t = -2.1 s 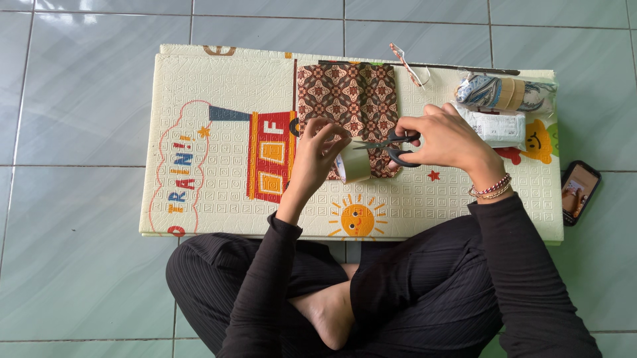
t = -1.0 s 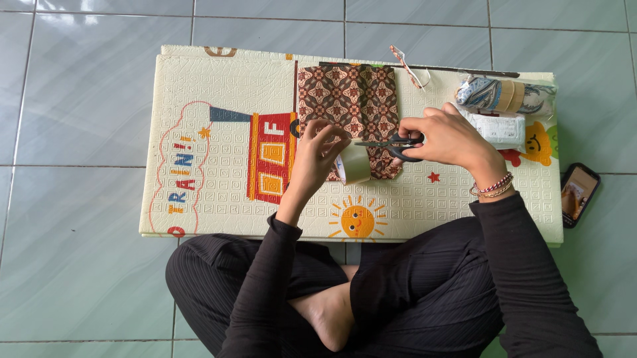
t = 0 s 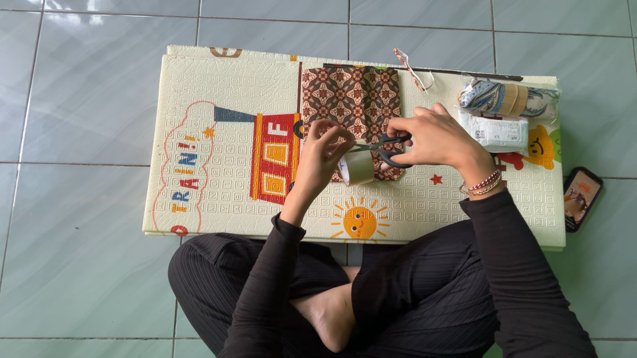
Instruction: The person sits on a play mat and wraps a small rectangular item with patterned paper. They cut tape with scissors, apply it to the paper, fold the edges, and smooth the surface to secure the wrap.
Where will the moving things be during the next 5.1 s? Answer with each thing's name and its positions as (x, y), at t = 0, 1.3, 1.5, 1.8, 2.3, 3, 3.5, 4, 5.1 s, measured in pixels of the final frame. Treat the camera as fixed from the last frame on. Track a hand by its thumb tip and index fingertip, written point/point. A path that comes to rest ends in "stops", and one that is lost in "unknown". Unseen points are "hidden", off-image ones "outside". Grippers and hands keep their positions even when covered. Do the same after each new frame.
black-handled scissors: (382, 147) (410, 140) (427, 139) (422, 145) (427, 149) stops
roll of clear tape: (357, 166) (356, 165) (356, 165) (357, 165) (358, 165) (384, 139) (424, 115) stops
cut strip of clear tape: hidden hidden hidden hidden hidden (315, 136) (324, 150) (330, 151) (357, 161)
left hand: (352, 142)/(351, 137) (348, 140)/(346, 136) (348, 138)/(346, 135) (347, 138)/(345, 133) (346, 138)/(344, 134) (320, 139)/(319, 135) (329, 154)/(329, 153) (334, 152)/(335, 154) (349, 167)/(344, 164)
right hand: (389, 162)/(396, 143) (412, 145)/(414, 136) (419, 149)/(435, 150) (426, 150)/(436, 142) (389, 164)/(386, 170) (400, 148)/(394, 150) (437, 125)/(431, 125) (436, 122)/(427, 125) (366, 161)/(372, 157)

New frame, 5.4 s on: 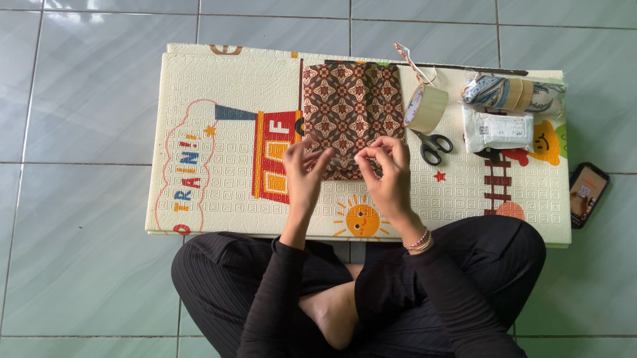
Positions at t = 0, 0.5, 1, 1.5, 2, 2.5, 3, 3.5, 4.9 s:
cut strip of clear tape: (343, 155) (340, 166) (333, 168) (329, 169) (330, 169) (330, 169) (330, 168) (331, 170) hidden
left hand: (329, 152)/(314, 140) (339, 180)/(333, 170) (349, 195)/(335, 171) (353, 200)/(324, 190) (354, 202)/(330, 190) (350, 201)/(328, 185) (353, 200)/(327, 172) (353, 198)/(324, 170) (362, 206)/(335, 165)
right hand: (356, 157)/(361, 155) (346, 158)/(344, 160) (336, 165)/(338, 166) (334, 165)/(339, 167) (335, 166)/(338, 169) (333, 166)/(340, 169) (334, 167)/(352, 159) (334, 169)/(349, 156) (359, 205)/(361, 170)

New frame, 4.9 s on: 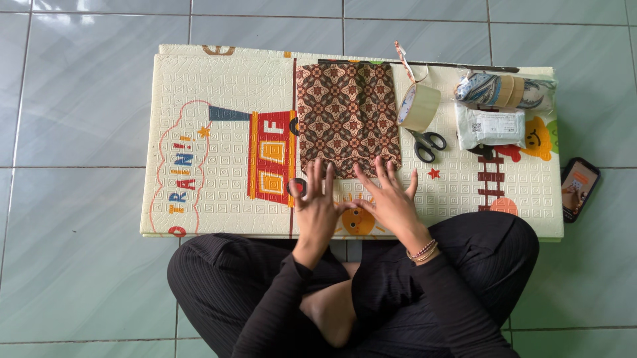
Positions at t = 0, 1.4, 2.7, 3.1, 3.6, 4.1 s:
roll of clear tape: (419, 107) (419, 107) (419, 107) (419, 107) (417, 108) (362, 133)
left hand: (357, 204)/(329, 164) (345, 180)/(339, 154) (341, 187)/(325, 162) (356, 199)/(337, 161) (358, 192)/(335, 159) (329, 157)/(331, 130)
right hand: (354, 203)/(356, 168) (350, 190)/(349, 156) (351, 195)/(351, 171) (395, 142)/(410, 120) (414, 129)/(421, 121) (373, 151)/(370, 149)

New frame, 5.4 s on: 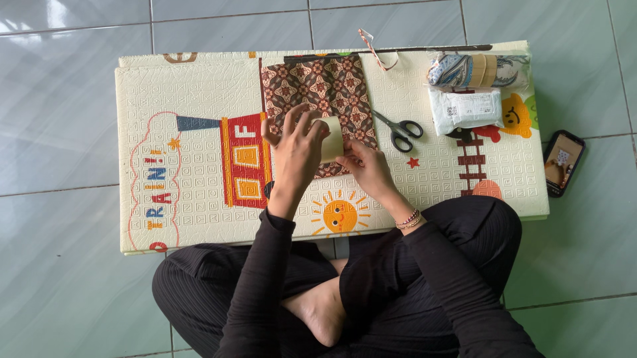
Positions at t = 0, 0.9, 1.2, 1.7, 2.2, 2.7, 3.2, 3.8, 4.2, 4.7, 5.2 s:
black-handled scissors: (397, 129) (397, 129) (397, 129) (397, 129) (397, 129) (397, 129) (396, 129) (386, 135) (403, 131) (356, 139) (354, 138)
left hand: (323, 134)/(325, 132) (322, 151)/(329, 146) (325, 157)/(331, 152) (315, 157)/(326, 151) (313, 159)/(328, 156) (326, 138)/(325, 138) (321, 135)/(326, 138) (324, 133)/(325, 134) (323, 130)/(323, 133) (326, 134)/(325, 138) (328, 137)/(326, 139)
right hand: (337, 159)/(339, 152) (338, 152)/(340, 156) (338, 152)/(339, 150) (336, 155)/(340, 151) (338, 152)/(338, 147) (340, 151)/(342, 137) (402, 146)/(413, 135) (389, 143)/(400, 134) (392, 151)/(421, 130) (362, 159)/(372, 128) (365, 158)/(368, 126)

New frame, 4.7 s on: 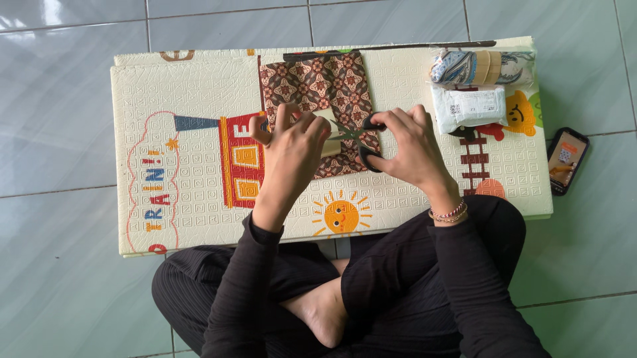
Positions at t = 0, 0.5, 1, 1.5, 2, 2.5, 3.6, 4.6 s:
black-handled scissors: (356, 136) (354, 136) (355, 136) (359, 137) (353, 140) (348, 140) (403, 116) (400, 120)
left hand: (326, 131)/(325, 136) (328, 135)/(326, 137) (322, 135)/(322, 135) (325, 132)/(324, 136) (325, 135)/(326, 137) (330, 138)/(329, 140) (303, 134)/(299, 130) (323, 152)/(321, 151)
right hand: (362, 156)/(373, 125) (366, 155)/(368, 122) (368, 150)/(369, 124) (370, 147)/(371, 126) (363, 156)/(364, 126) (359, 153)/(358, 127) (402, 126)/(413, 124) (335, 157)/(335, 145)

